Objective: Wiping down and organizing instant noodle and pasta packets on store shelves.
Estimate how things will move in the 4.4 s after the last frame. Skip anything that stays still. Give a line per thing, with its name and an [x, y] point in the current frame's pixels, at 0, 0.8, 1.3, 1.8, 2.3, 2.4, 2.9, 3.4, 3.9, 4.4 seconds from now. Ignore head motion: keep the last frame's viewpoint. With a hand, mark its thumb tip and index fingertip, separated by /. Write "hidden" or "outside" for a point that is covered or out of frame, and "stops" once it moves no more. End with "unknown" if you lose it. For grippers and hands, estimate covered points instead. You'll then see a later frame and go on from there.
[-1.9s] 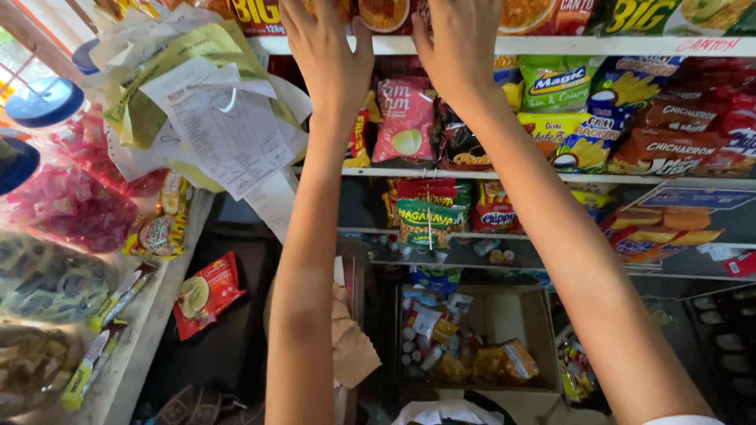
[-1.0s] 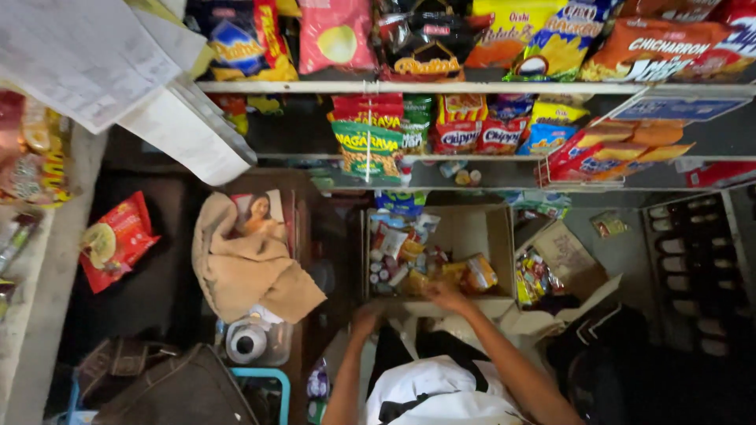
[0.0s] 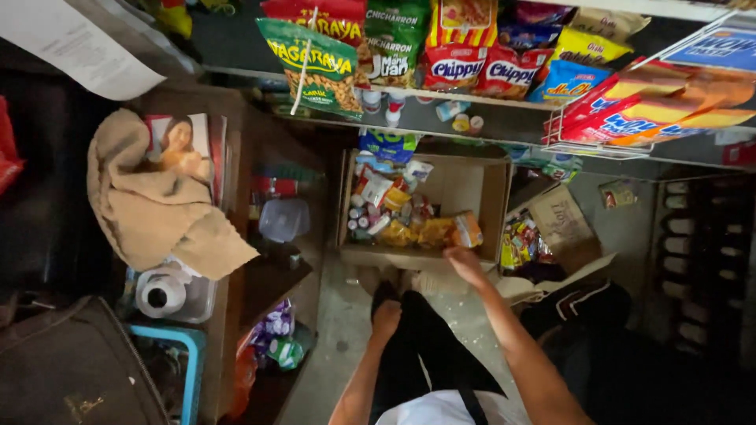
strip of red Wow Pasta packets: [617, 112] [617, 112] [617, 112] [617, 112] [646, 112] [641, 117] [640, 119] [662, 129] [675, 125] [650, 138]
left hand: [398, 290]/[396, 303] [377, 324]/[373, 335] [437, 196]/[441, 193] [538, 158]/[546, 151] [653, 127]/[668, 88] [646, 126]/[657, 92] [635, 131]/[649, 90] [697, 106]/[739, 50] [723, 97]/[736, 55] [662, 160]/[655, 114]
right hand: [446, 257]/[443, 257] [479, 286]/[475, 280] [498, 193]/[498, 181] [711, 110]/[729, 92] [664, 113]/[710, 63] [670, 115]/[697, 86] [701, 110]/[709, 96] [694, 110]/[700, 97] [722, 108]/[722, 98] [742, 110]/[750, 100]

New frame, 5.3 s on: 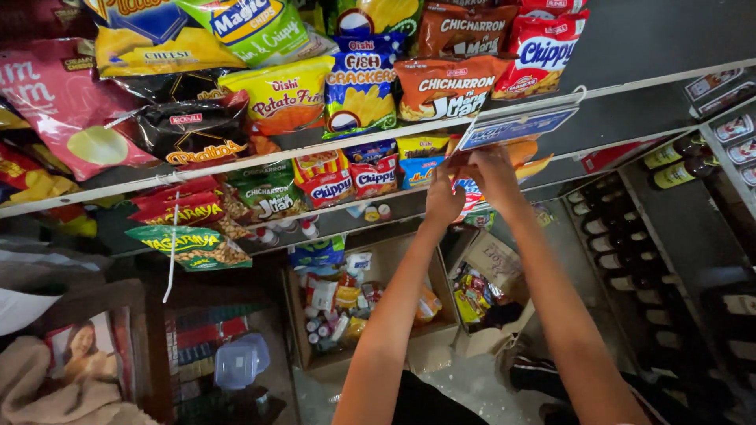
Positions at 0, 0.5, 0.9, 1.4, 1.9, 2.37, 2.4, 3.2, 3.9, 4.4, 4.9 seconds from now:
beige cleaning cloth: [57, 392] [57, 392] [57, 392] [57, 392] [57, 392] [57, 392] [57, 392] [92, 358] [95, 339] stops
strip of red Wow Pasta packets: [470, 189] [469, 196] [464, 202] [469, 199] [455, 228] [283, 311] [267, 325] outside outside outside outside
left hand: [459, 188]/[452, 160] [457, 195]/[454, 161] [455, 165]/[453, 152] [459, 157]/[457, 150] [435, 221]/[423, 185] [313, 340]/[267, 301] [299, 347]/[257, 312] outside outside outside outside
right hand: [467, 172]/[470, 166] [465, 182]/[475, 141] [461, 179]/[460, 165] [481, 181]/[474, 167] [474, 204]/[477, 190] [260, 336]/[239, 331] [229, 357]/[202, 348] [100, 351]/[85, 337] outside outside/[131, 424] [149, 398]/[145, 390]

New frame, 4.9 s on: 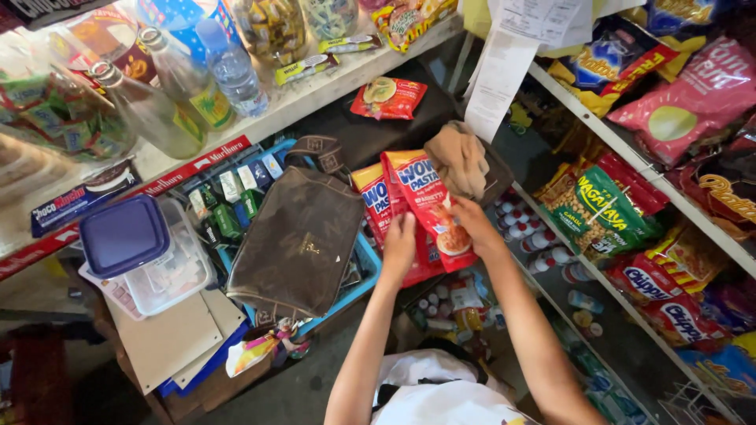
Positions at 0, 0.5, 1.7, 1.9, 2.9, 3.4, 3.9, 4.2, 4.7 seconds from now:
strip of red Wow Pasta packets: [413, 216] [417, 218] [431, 200] [435, 198] [440, 202] [439, 202] [446, 197] [431, 205] [427, 200]
single red Wow Pasta packet: hidden hidden [569, 293] [571, 291] [569, 286] [538, 281] [548, 276] [550, 277] [548, 284]
left hand: [412, 213]/[407, 208] [416, 168]/[429, 175] [567, 248]/[558, 250] [565, 249]/[549, 249] [548, 222]/[540, 233] [541, 210]/[530, 223] [537, 222]/[547, 205] [524, 253]/[533, 228] [519, 248]/[502, 249]
right hand: [447, 205]/[441, 198] [454, 236]/[451, 221] [557, 262]/[551, 265] [558, 261]/[554, 259] [557, 243]/[556, 245] [521, 269]/[524, 260] [529, 264]/[525, 253] [523, 263]/[522, 259] [514, 264]/[526, 261]

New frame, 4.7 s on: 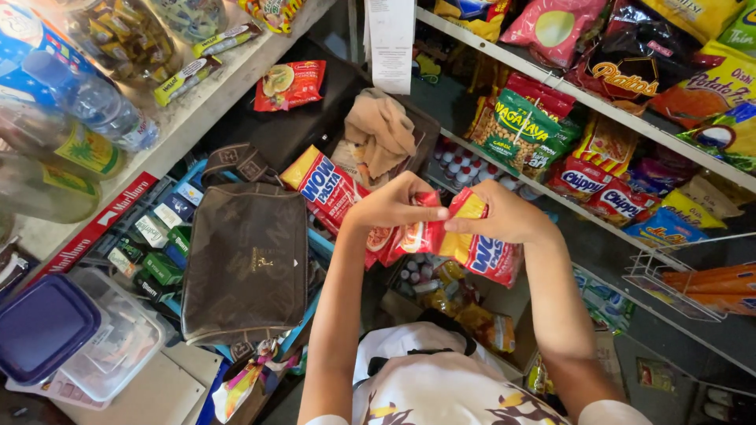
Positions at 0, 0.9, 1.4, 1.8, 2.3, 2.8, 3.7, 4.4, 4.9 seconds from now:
beige cleaning cloth: [379, 131] [379, 131] [379, 131] [379, 131] [374, 123] [398, 111] stops
strip of red Wow Pasta packets: [343, 203] [349, 202] [342, 208] [328, 214] [326, 213] [328, 213] [330, 218] [338, 207] [360, 205]
single red Wow Pasta packet: [482, 242] [491, 244] [435, 178] [352, 162] [351, 178] [352, 168] [304, 136] [313, 122] [333, 105]
left hand: [444, 217]/[431, 222] [427, 222]/[424, 224] [330, 161]/[328, 166] [299, 163]/[303, 176] [291, 165]/[298, 179] [300, 159]/[308, 174] [303, 165]/[310, 176] [334, 153]/[343, 158] [490, 211]/[473, 203]
right hand: [451, 230]/[463, 222] [470, 229]/[480, 221] [421, 132]/[423, 137] [321, 119]/[332, 109] [328, 155]/[329, 145] [363, 160]/[373, 145] [335, 153]/[338, 134] [346, 134]/[351, 131] [453, 203]/[422, 195]

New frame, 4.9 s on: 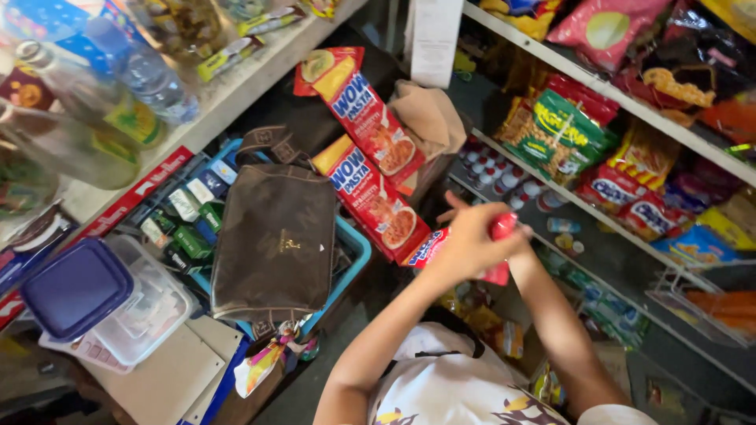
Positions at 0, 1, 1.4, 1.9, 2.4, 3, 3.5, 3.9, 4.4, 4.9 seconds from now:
strip of red Wow Pasta packets: [390, 213] [388, 195] [382, 197] [379, 197] [382, 196] [383, 196] [388, 208] [389, 215] [392, 222] [394, 215]
single red Wow Pasta packet: hidden [499, 232] [480, 219] [482, 210] [478, 205] [492, 213] [509, 242] [509, 194] [367, 125] [375, 144]
left hand: [525, 233]/[507, 223] [461, 188]/[456, 190] [454, 177]/[448, 185] [454, 178]/[449, 183] [452, 171]/[446, 178] [450, 163]/[442, 168] [450, 167]/[431, 187] [431, 183]/[422, 178] [415, 228]/[407, 195] [407, 197]/[402, 183]
right hand: [483, 220]/[450, 208] [459, 202]/[459, 195] [452, 192]/[455, 186] [455, 188]/[457, 184] [454, 186]/[460, 185] [456, 199]/[466, 193] [473, 234]/[492, 219] [482, 163]/[490, 159] [340, 87]/[358, 67] [384, 152]/[384, 124]

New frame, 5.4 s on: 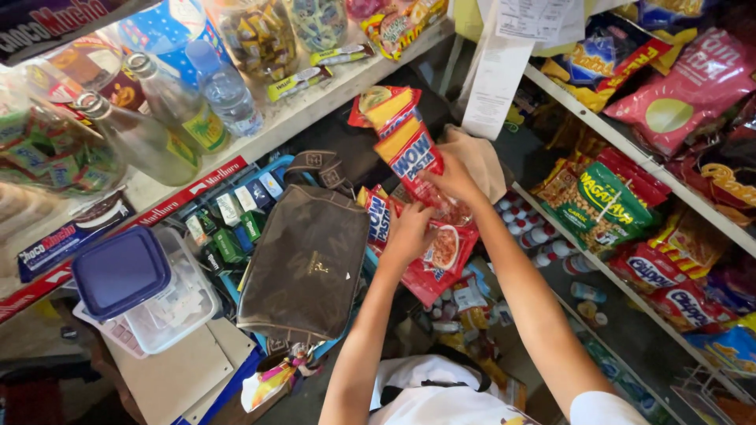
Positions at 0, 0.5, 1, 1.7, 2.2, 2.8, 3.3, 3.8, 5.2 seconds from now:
strip of red Wow Pasta packets: [423, 242] [420, 246] [423, 247] [424, 251] [443, 227] [463, 230] [475, 248] [519, 308] [628, 367]
single red Wow Pasta packet: [396, 118] [343, 92] [346, 133] [371, 130] stops
single red Wow Pasta packet: [423, 171] [381, 133] [389, 163] [420, 165] stops
left hand: [437, 234]/[436, 212] [437, 234]/[431, 216] [435, 234]/[433, 213] [410, 217]/[400, 200] [406, 192]/[391, 178] [461, 225]/[456, 211] [474, 267]/[470, 250] [560, 289]/[562, 292] [676, 342]/[649, 339]
right hand: [418, 173]/[425, 156] [383, 132]/[392, 107] [404, 186]/[415, 158] [412, 234]/[424, 216] [464, 207]/[457, 190] [471, 209]/[464, 207] [481, 226]/[475, 228] [570, 294]/[566, 286] [656, 381]/[673, 375]

